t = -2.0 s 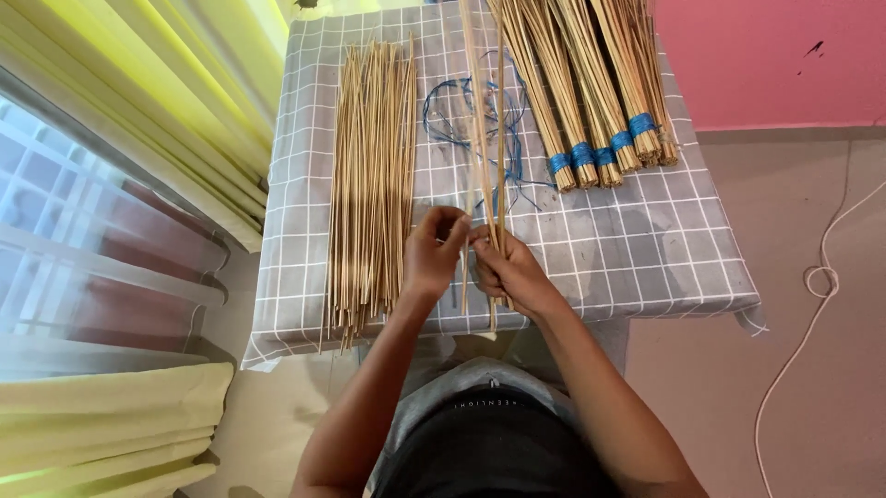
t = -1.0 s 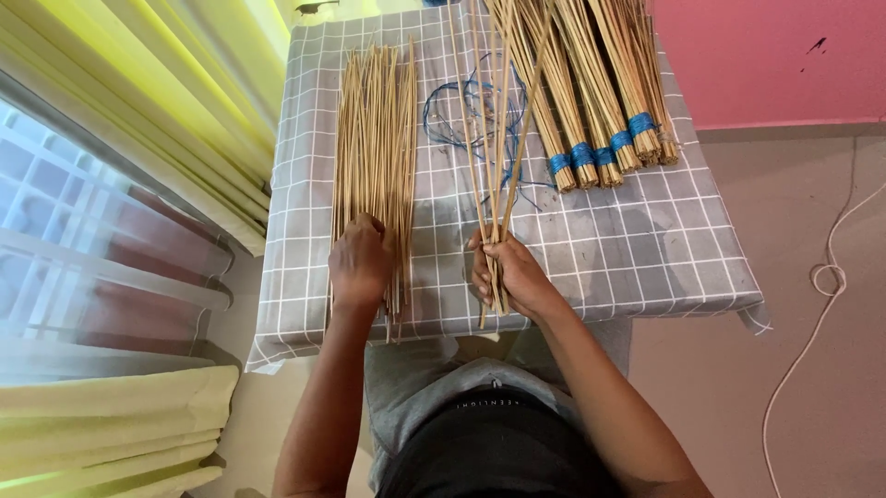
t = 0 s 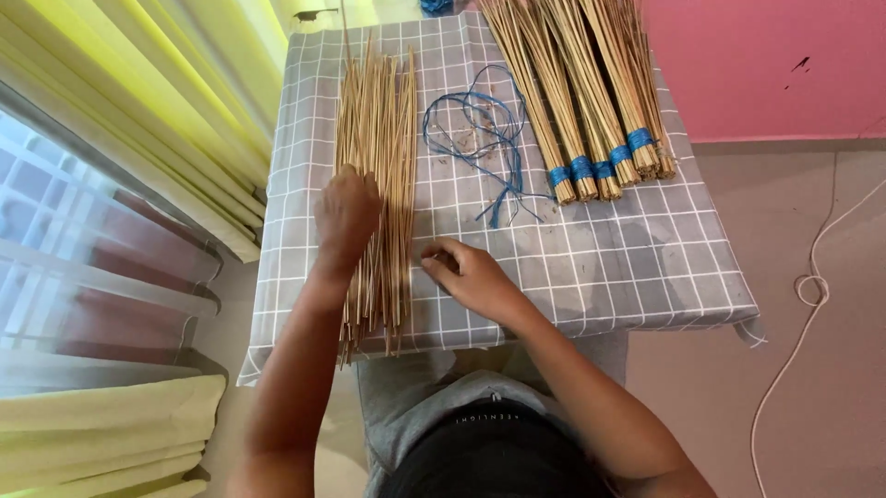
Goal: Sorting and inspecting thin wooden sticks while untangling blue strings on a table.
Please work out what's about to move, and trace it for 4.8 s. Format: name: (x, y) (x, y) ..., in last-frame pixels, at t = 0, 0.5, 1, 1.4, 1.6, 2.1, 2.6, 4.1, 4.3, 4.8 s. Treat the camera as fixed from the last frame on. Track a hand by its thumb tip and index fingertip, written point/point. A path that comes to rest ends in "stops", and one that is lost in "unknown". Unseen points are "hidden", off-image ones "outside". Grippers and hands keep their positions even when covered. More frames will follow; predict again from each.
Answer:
large pile of loose wooden sticks: (379, 198) (372, 197) (359, 197) stops
left hand: (373, 175)/(362, 191) (380, 191)/(333, 192) (384, 217)/(336, 183) (379, 209)/(333, 176) (379, 211)/(335, 179) (378, 213)/(336, 181) (379, 211)/(336, 174) (351, 217)/(340, 221) (349, 212)/(341, 212) (446, 207)/(438, 206)
right hand: (420, 262)/(421, 254) (390, 189)/(409, 186) (373, 205)/(383, 200) (345, 391)/(342, 372) (322, 374)/(322, 370) (325, 353)/(318, 357) (335, 376)/(335, 367) (448, 248)/(438, 256) stops

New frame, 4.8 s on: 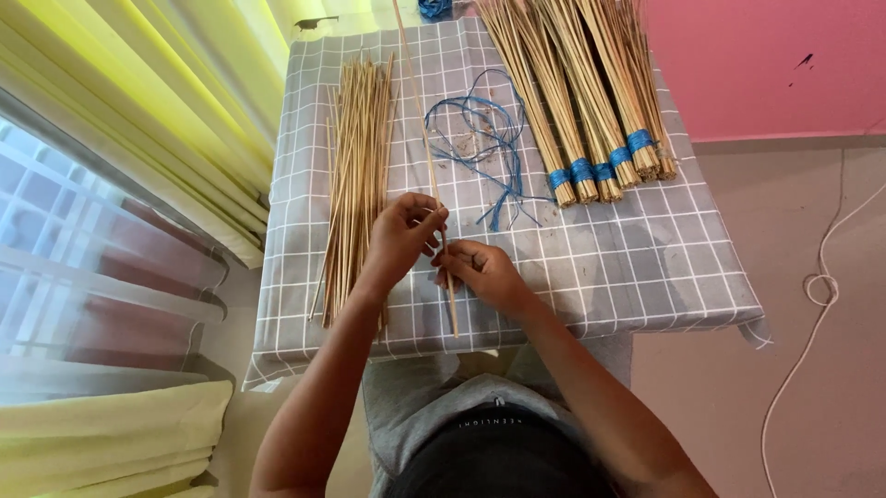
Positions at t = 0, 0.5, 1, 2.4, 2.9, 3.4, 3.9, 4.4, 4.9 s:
bunch of thin wooden sticks: (429, 166) (438, 167) (440, 164) (460, 150) (468, 159) (465, 158) (508, 131) (717, 46) (581, 85)
left hand: (446, 211)/(438, 210) (330, 237)/(319, 241) (331, 239)/(326, 241) (357, 234)/(349, 240) (470, 253)/(461, 250) (475, 264)/(462, 253) (435, 256)/(440, 255) (348, 251)/(348, 255) (357, 240)/(358, 239)
right hand: (444, 254)/(434, 259) (448, 249)/(441, 255) (450, 247)/(442, 253) (474, 223)/(465, 237) (469, 226)/(459, 233) (466, 229)/(465, 237) (503, 188)/(486, 205) (636, 86)/(621, 149) (567, 123)/(555, 161)

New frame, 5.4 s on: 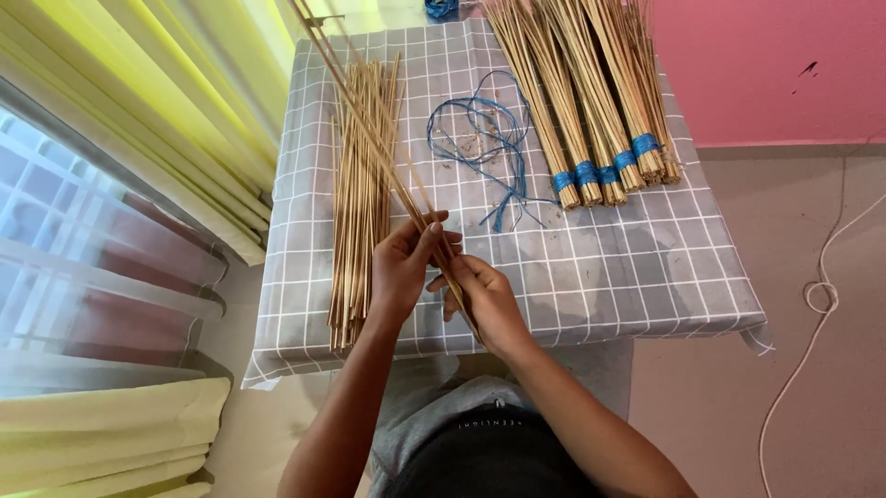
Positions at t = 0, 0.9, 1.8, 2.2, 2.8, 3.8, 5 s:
bunch of thin wooden sticks: (393, 177) (422, 171) (455, 164) (455, 165) (477, 167) (484, 169) (491, 170)
left hand: (437, 227)/(447, 214) (436, 230)/(446, 220) (349, 240)/(344, 243) (357, 248)/(353, 254) (470, 284)/(462, 284) (388, 261)/(389, 262) (410, 268)/(407, 269)
right hand: (452, 258)/(437, 264) (463, 263)/(452, 271) (476, 248)/(462, 254) (476, 249)/(463, 255) (470, 253)/(460, 261) (478, 247)/(464, 257) (480, 245)/(463, 253)

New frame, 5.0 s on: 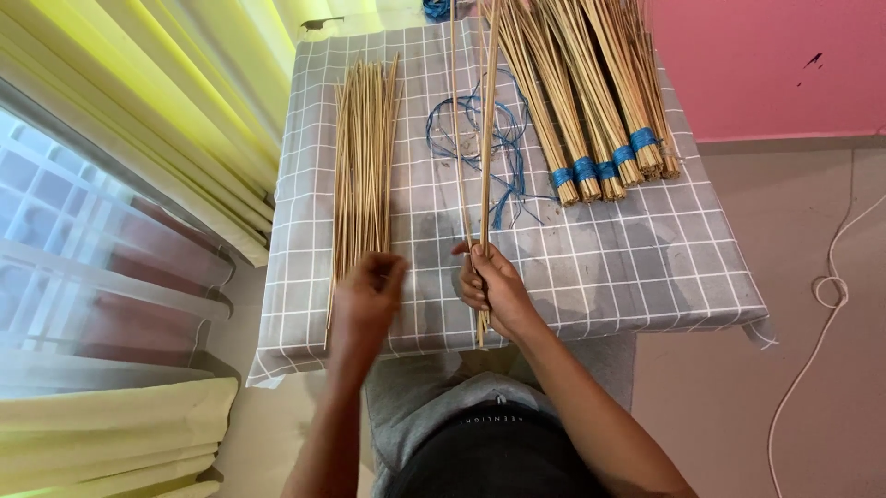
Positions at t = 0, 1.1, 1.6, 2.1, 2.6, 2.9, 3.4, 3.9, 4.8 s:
bunch of thin wooden sticks: (485, 169) (481, 169) (476, 171) (484, 168) (484, 169) (482, 170) (458, 173) (474, 173) (474, 175)
left hand: (405, 267)/(403, 268) (333, 247)/(331, 252) (460, 281)/(454, 281) (339, 258)/(328, 255) (334, 244)/(330, 250) (400, 232)/(397, 232) (413, 231)/(412, 232) (340, 256)/(336, 261) (401, 243)/(400, 241)
right hand: (475, 244)/(459, 252) (474, 247)/(464, 262) (469, 246)/(458, 256) (473, 247)/(464, 262) (473, 247)/(464, 260) (475, 245)/(459, 256) (458, 254)/(446, 268) (469, 250)/(459, 262) (466, 250)/(460, 267)

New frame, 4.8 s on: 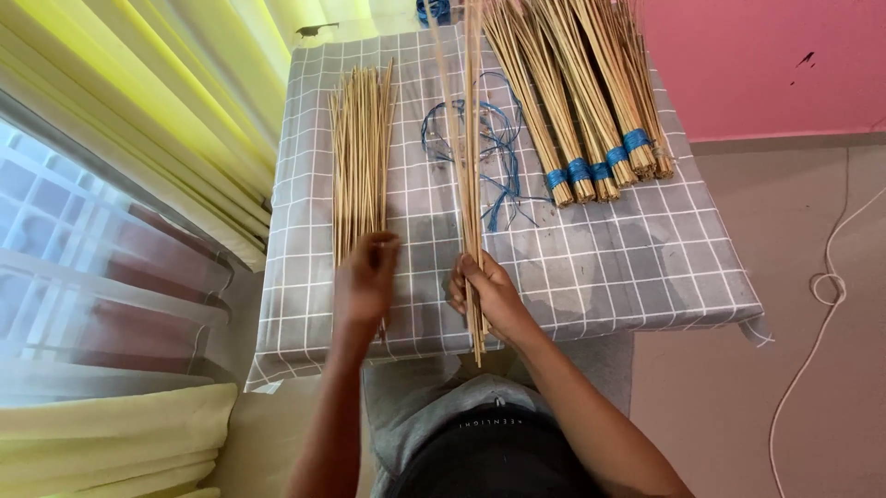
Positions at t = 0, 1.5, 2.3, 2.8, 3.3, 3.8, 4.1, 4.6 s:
left hand: (396, 246)/(396, 243) (447, 281)/(445, 275) (364, 243)/(362, 249) (450, 248)/(449, 249) (390, 254)/(378, 258) (415, 261)/(411, 260) (450, 287)/(445, 283) (387, 259)/(380, 264)

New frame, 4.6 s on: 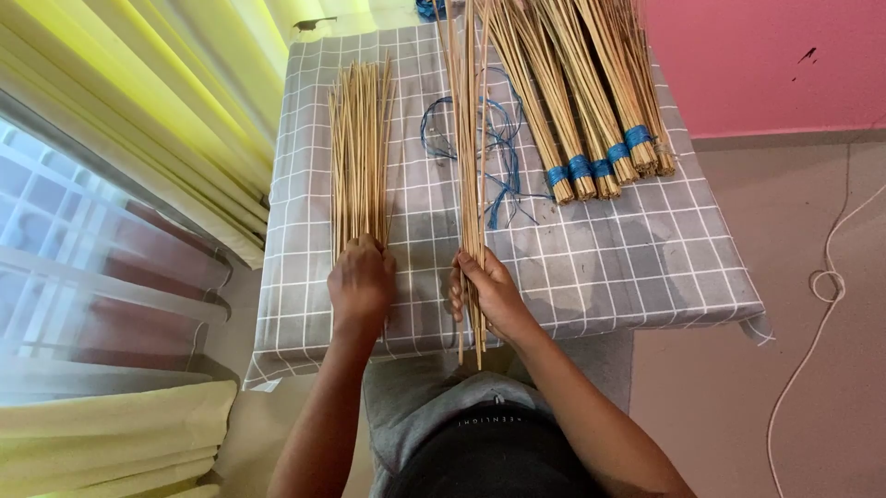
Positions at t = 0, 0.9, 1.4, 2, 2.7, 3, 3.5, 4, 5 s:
left hand: (386, 255)/(379, 260) (389, 257)/(389, 253) (336, 254)/(329, 265) (349, 230)/(353, 233) (461, 244)/(455, 247) (444, 246)/(442, 241) (334, 259)/(327, 266) (326, 251)/(327, 255) (341, 257)/(333, 265)

